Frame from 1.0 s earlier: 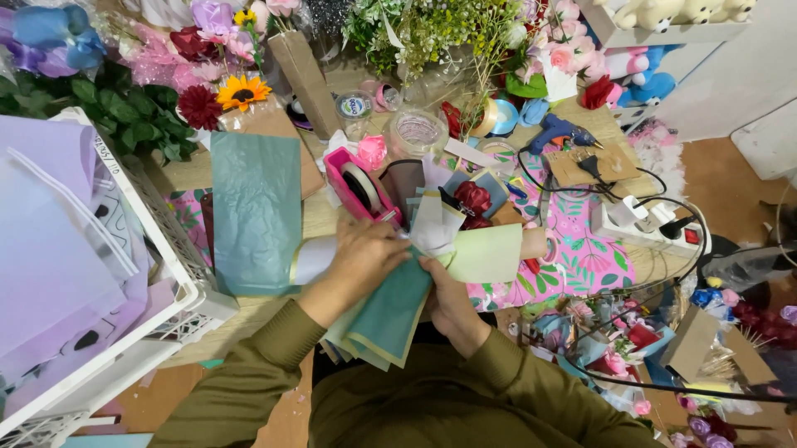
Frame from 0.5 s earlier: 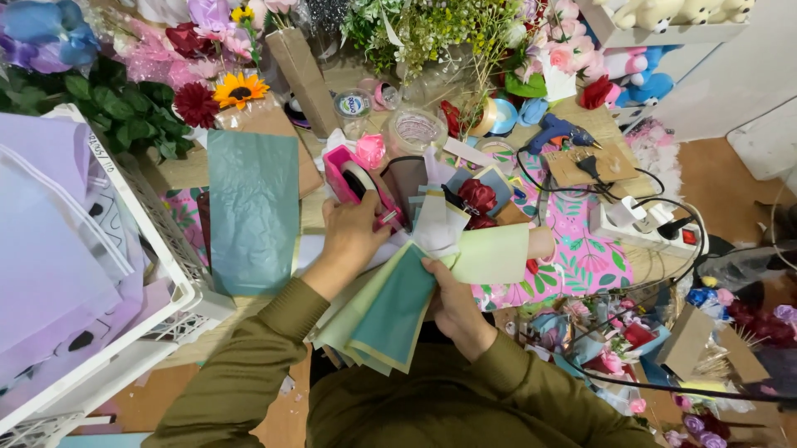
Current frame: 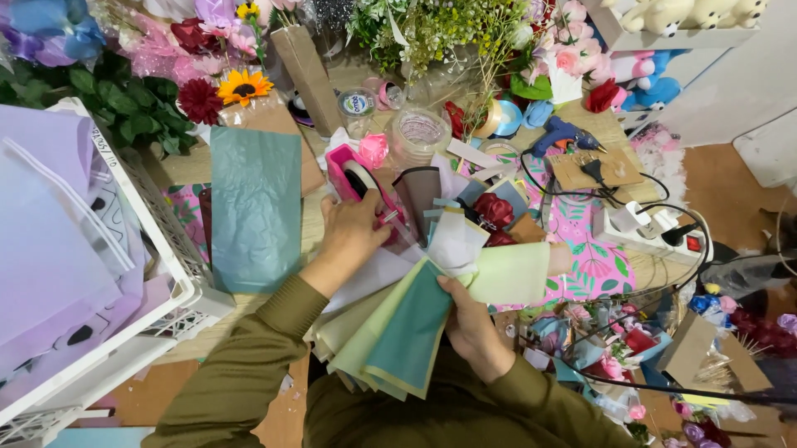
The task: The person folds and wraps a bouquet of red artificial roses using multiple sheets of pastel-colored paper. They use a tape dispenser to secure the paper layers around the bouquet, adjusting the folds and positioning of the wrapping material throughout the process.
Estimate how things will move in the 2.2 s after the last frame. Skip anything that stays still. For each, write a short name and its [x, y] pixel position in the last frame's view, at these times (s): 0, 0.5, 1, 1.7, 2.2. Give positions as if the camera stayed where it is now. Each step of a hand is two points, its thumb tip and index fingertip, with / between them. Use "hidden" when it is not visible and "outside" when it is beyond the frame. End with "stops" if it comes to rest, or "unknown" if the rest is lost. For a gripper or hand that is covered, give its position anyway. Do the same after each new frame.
red rose bouquet wrapped in pastel paper: [438, 265] [452, 277] stops
left hand: [387, 231]/[377, 216] [394, 218]/[397, 214] [390, 219]/[399, 218] [388, 217]/[399, 222] [393, 218]/[399, 225]
right hand: [438, 275]/[440, 271] [461, 291]/[453, 281] [462, 291]/[463, 272] stops

